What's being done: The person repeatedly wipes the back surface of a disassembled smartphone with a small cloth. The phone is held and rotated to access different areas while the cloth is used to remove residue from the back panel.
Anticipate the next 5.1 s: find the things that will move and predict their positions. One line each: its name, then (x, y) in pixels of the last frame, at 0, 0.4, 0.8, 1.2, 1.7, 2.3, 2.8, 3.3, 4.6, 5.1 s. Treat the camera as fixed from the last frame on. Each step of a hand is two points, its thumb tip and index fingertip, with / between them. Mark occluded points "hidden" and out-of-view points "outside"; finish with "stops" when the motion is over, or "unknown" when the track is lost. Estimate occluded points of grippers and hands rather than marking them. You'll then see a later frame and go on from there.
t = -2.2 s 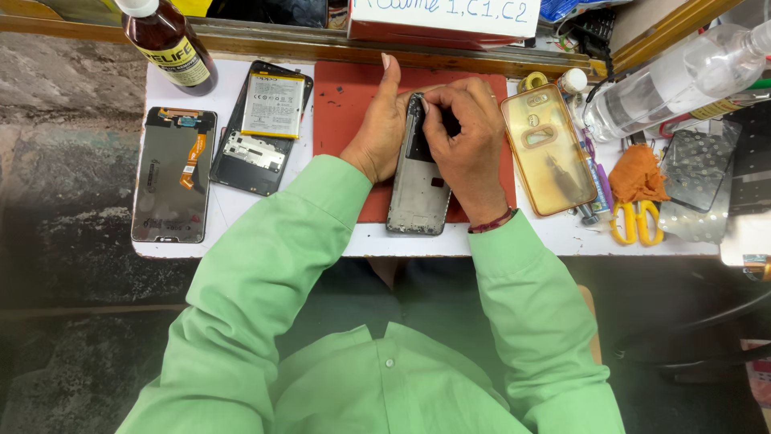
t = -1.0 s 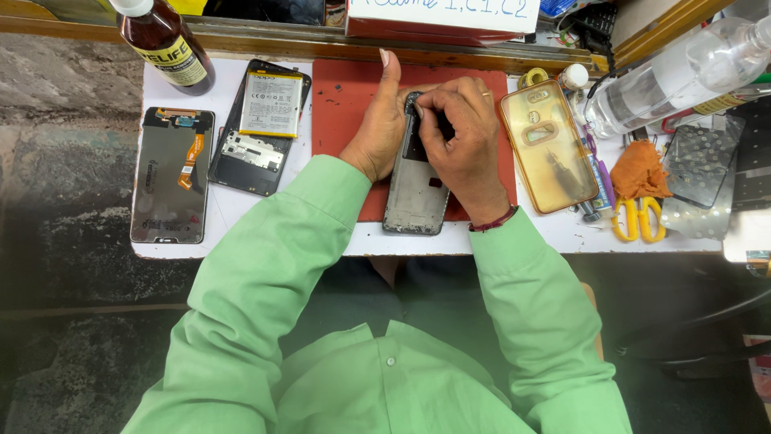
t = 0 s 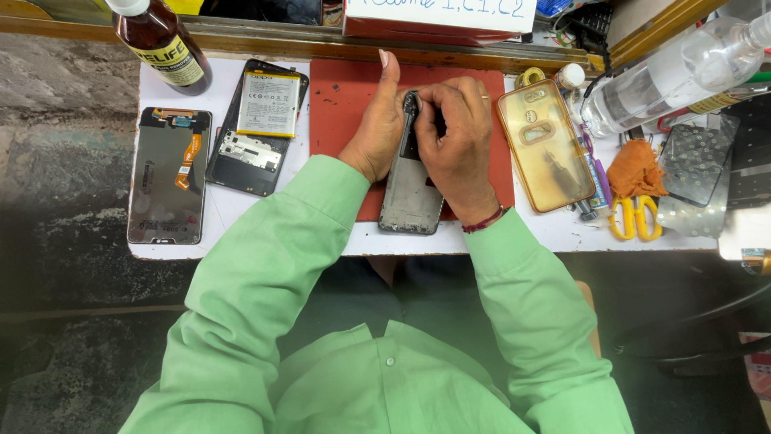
black and silver phone frame: (417, 164) (418, 165) (417, 164) (416, 166) (410, 163) (420, 163) (424, 162) (411, 163) (454, 151) (450, 156)
left hand: (382, 54)/(440, 106) (382, 53)/(442, 103) (385, 57)/(436, 105) (380, 60)/(443, 95) (374, 56)/(461, 85) (377, 61)/(447, 89) (373, 59)/(452, 84) (371, 61)/(458, 90) (420, 76)/(412, 85) (418, 86)/(409, 89)
right hand: (426, 105)/(426, 99) (427, 104)/(427, 100) (426, 100)/(427, 97) (422, 108)/(420, 103) (417, 107)/(418, 100) (422, 104)/(421, 98) (419, 110)/(418, 102) (416, 107)/(419, 107) (463, 129)/(470, 124) (459, 132)/(462, 129)

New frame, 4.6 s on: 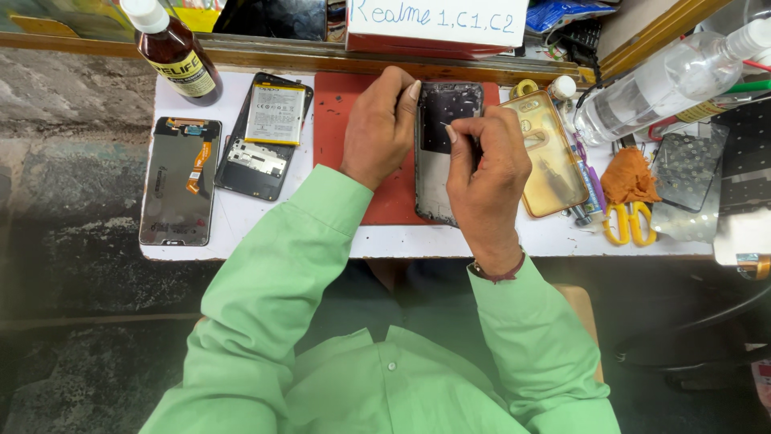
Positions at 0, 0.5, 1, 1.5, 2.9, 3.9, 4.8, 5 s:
black and silver phone frame: (448, 154) (444, 159) (453, 153) (430, 148) (426, 138) stops
left hand: (416, 85)/(409, 93) (415, 94)/(406, 97) (380, 69)/(374, 80) (354, 58)/(433, 77) (357, 67)/(436, 69) stops
right hand: (456, 132)/(462, 128) (452, 135)/(455, 132) (462, 128)/(471, 126) (423, 125)/(429, 116) (400, 110)/(403, 106) (396, 110)/(400, 108) (422, 92)/(426, 89) (419, 93)/(424, 89)

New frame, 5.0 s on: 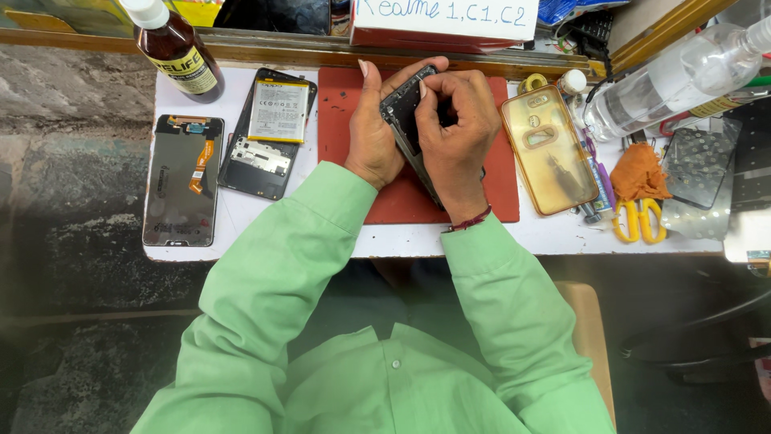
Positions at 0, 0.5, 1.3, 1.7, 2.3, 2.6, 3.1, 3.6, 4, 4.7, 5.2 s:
black and silver phone frame: (429, 136) (432, 136) (431, 136) (429, 137) (430, 136) (430, 136) (430, 137) (430, 136) (429, 137) (457, 141) (479, 150)
left hand: (359, 60)/(438, 61) (362, 59)/(442, 64) (360, 61)/(439, 64) (360, 61)/(438, 64) (359, 61)/(439, 64) (360, 62)/(438, 64) (359, 61)/(439, 64) (363, 60)/(440, 65) (363, 61)/(440, 65) (412, 71)/(430, 67) (439, 98)/(439, 95)
right hand: (426, 89)/(430, 85) (428, 87)/(433, 84) (428, 86)/(431, 82) (428, 88)/(432, 84) (428, 88)/(430, 83) (432, 84)/(434, 80) (431, 85)/(434, 83) (429, 86)/(433, 82) (432, 88)/(434, 83) (483, 124)/(488, 121) (501, 130)/(507, 126)

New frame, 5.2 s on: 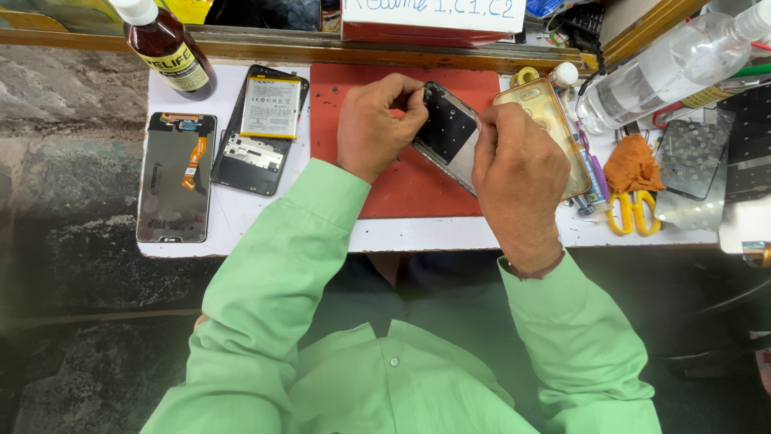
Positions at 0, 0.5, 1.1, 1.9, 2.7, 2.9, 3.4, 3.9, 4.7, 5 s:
black and silver phone frame: (464, 143) (453, 143) (451, 142) (462, 145) (464, 152) (463, 156) (463, 165) (464, 167) (477, 173) (486, 176)
left hand: (423, 93)/(423, 90) (411, 96)/(402, 100) (406, 93)/(396, 99) (412, 87)/(404, 85) (398, 97)/(395, 92) (393, 95)/(388, 89) (372, 86)/(366, 78) (351, 77)/(345, 77) (266, 62)/(262, 62) (276, 67)/(280, 67)
right hand: (484, 123)/(489, 119) (464, 124)/(472, 119) (459, 119)/(465, 119) (482, 114)/(487, 116) (484, 124)/(491, 126) (485, 127)/(494, 130) (485, 137)/(496, 138) (486, 141)/(496, 143) (501, 147)/(510, 149) (510, 152)/(519, 152)

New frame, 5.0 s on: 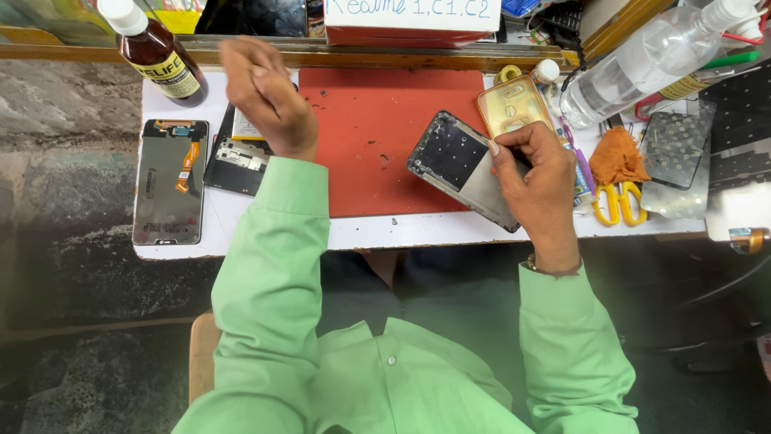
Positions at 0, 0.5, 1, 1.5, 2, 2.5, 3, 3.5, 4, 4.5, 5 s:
black and silver phone frame: (472, 170) (444, 151) (418, 160) (413, 146) stops
left hand: (267, 70)/(271, 70) (378, 88)/(381, 87) (373, 141)/(376, 123) (366, 146)/(366, 123) (364, 148)/(369, 120) (366, 144)/(374, 122) (366, 144)/(375, 123) (368, 146)/(375, 123) (368, 150)/(373, 122) (374, 153)/(368, 129) (376, 154)/(379, 127)
right hand: (494, 145)/(502, 145) (453, 122)/(461, 121) (418, 123)/(424, 121) (369, 137)/(370, 133) (365, 133)/(365, 131) (369, 130)/(370, 128) (373, 129)/(373, 128) (375, 131)/(377, 129) (395, 128)/(395, 126) (400, 128)/(401, 127) (387, 134)/(389, 131)

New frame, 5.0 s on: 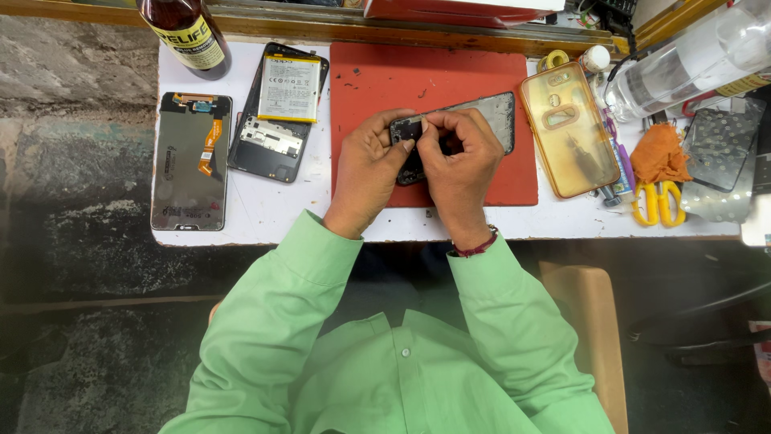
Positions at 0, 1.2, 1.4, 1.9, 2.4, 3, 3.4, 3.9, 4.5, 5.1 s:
right hand: (427, 122)/(429, 119) (433, 122)/(435, 119) (435, 123)/(435, 120) (432, 124)/(433, 121) (422, 125)/(424, 123) (421, 126)/(421, 124) (412, 131)/(413, 128) (431, 124)/(430, 120) (418, 126)/(420, 122) (404, 129)/(407, 126)

